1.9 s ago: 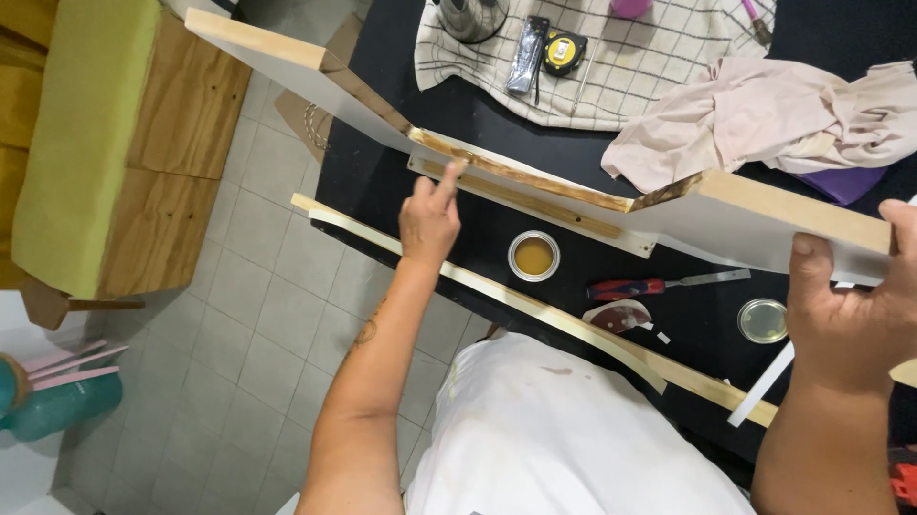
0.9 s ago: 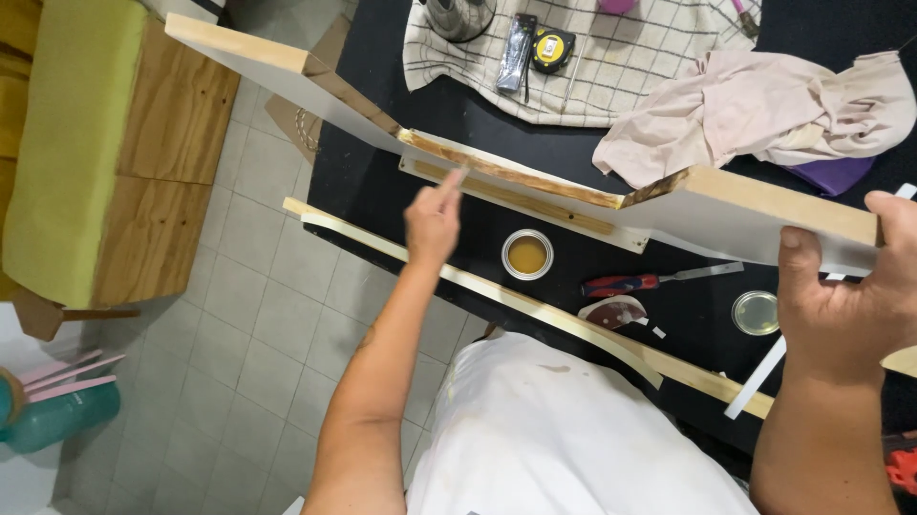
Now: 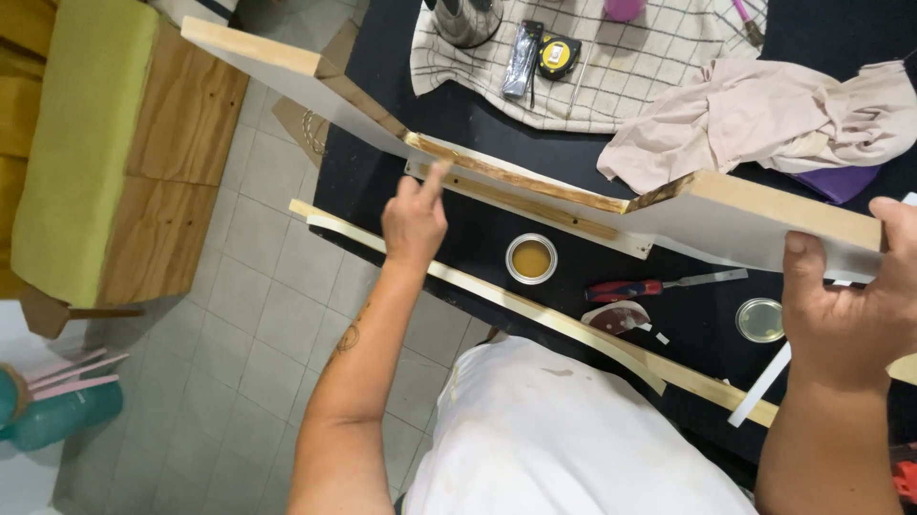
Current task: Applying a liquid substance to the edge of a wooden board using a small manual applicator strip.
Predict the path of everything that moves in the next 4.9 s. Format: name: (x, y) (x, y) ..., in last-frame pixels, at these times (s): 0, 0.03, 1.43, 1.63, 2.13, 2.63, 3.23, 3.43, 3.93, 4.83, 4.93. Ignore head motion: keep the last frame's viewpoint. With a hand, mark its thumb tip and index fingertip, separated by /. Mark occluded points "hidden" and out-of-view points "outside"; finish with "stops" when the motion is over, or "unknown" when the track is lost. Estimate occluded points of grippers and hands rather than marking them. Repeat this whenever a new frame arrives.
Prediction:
small white applicator strip: (440, 172) (432, 168) (477, 174) (531, 198) (550, 203) (576, 211) (651, 213) (647, 215) (648, 217) (629, 220) (644, 218)
left hand: (427, 193)/(438, 159) (424, 190)/(437, 155) (470, 203)/(472, 175) (516, 222)/(532, 191) (527, 235)/(555, 196) (571, 237)/(572, 207) (649, 254)/(645, 210) (633, 252)/(633, 215) (640, 246)/(649, 201) (622, 246)/(639, 200) (638, 241)/(655, 193)
right hand: (798, 229)/(875, 204) (798, 230)/(875, 205) (797, 239)/(878, 207) (797, 235)/(874, 207) (795, 234)/(879, 202) (769, 231)/(860, 203) (719, 238)/(821, 207) (740, 241)/(837, 209) (753, 238)/(849, 208) stops

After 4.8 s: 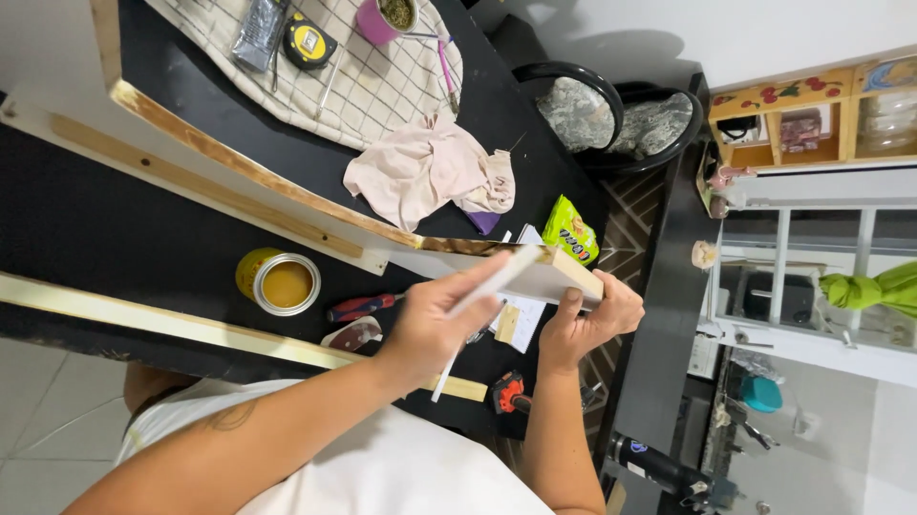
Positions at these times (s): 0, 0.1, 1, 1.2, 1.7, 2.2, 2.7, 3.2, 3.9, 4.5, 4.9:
small white applicator strip: (499, 279) (514, 279) (513, 287) (522, 274) (514, 272) (458, 268) (415, 256) (435, 249) (520, 254) (414, 252) (404, 245)
left hand: (497, 303)/(504, 262) (512, 299)/(519, 258) (490, 309)/(511, 280) (499, 298)/(521, 263) (492, 298)/(510, 270) (443, 301)/(457, 282) (411, 283)/(415, 249) (435, 281)/(444, 245) (497, 265)/(528, 243) (404, 283)/(411, 248) (390, 275)/(401, 239)

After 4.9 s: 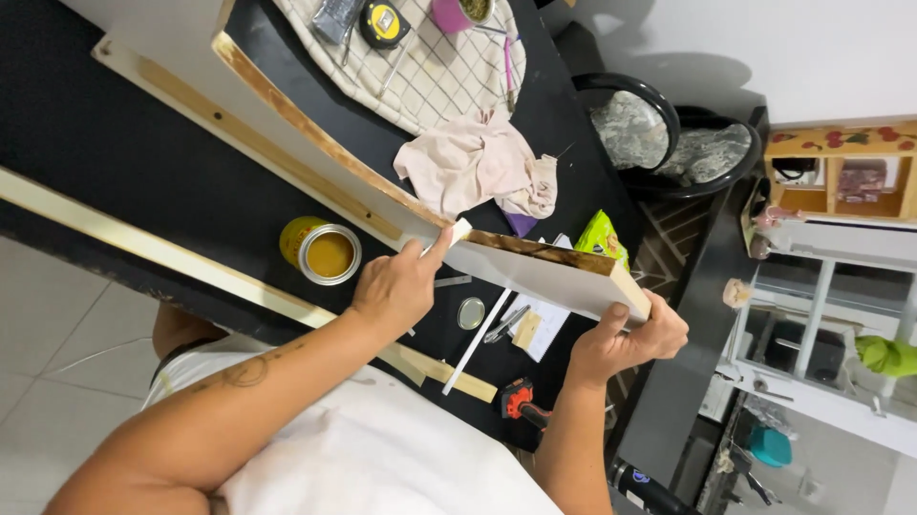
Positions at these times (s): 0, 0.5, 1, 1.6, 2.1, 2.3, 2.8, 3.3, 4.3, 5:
small white applicator strip: (451, 237) (420, 239) (420, 225) (428, 236) (392, 223) (320, 176) (256, 120) (172, 70) (310, 267) (290, 269)
left hand: (433, 265)/(448, 232) (399, 268)/(423, 234) (396, 258)/(423, 218) (402, 266)/(433, 232) (356, 252)/(393, 212) (290, 212)/(320, 169) (224, 170)/(256, 108) (120, 132)/(173, 56) (298, 277)/(286, 275) (285, 284)/(287, 262)
right hand: (619, 312)/(642, 295) (620, 312)/(642, 295) (622, 311)/(641, 294) (620, 315)/(644, 298) (639, 333)/(647, 304) (650, 335)/(655, 306) (656, 333)/(665, 302) (635, 315)/(652, 295) (654, 325)/(663, 299) (647, 325)/(656, 302)

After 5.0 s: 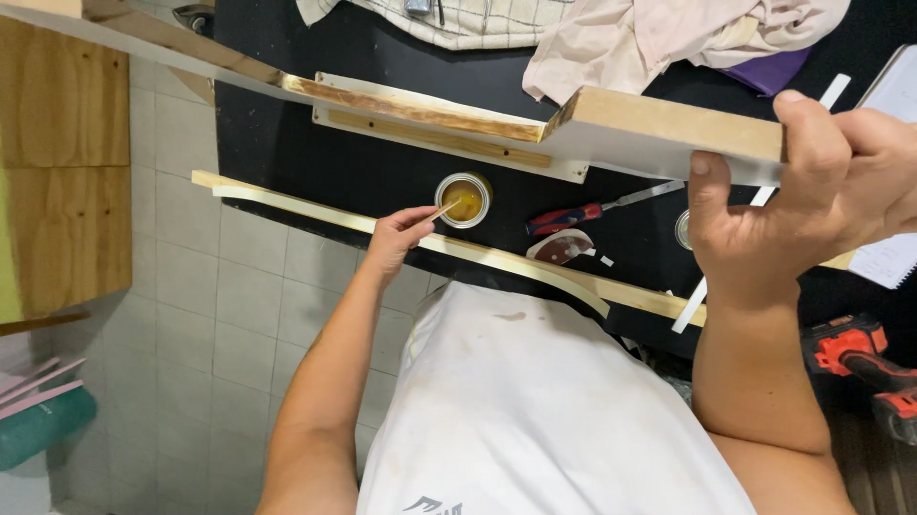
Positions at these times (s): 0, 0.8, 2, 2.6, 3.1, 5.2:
small white applicator strip: (437, 213) (420, 218) (130, 62) (183, 71) (215, 83) (212, 74)
left hand: (432, 225)/(436, 208) (425, 236)/(427, 209) (159, 110)/(113, 67) (203, 114)/(171, 71) (218, 129)/(201, 87) (217, 103)/(230, 106)
right hand: (713, 155)/(786, 102) (712, 151)/(783, 98) (698, 143)/(771, 100) stops

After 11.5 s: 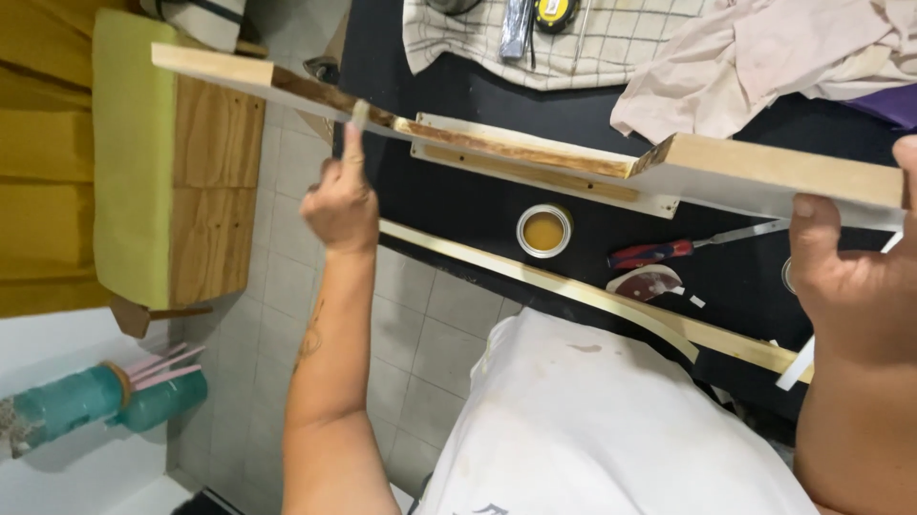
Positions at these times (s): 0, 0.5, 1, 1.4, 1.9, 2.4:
small white applicator strip: (358, 123) (331, 114) (526, 236) (540, 234) (512, 241) (513, 236)
left hand: (336, 161)/(348, 124) (303, 153)/(317, 119) (513, 242)/(517, 234) (528, 239)/(527, 243) (515, 255)/(514, 233) (512, 250)/(517, 228)

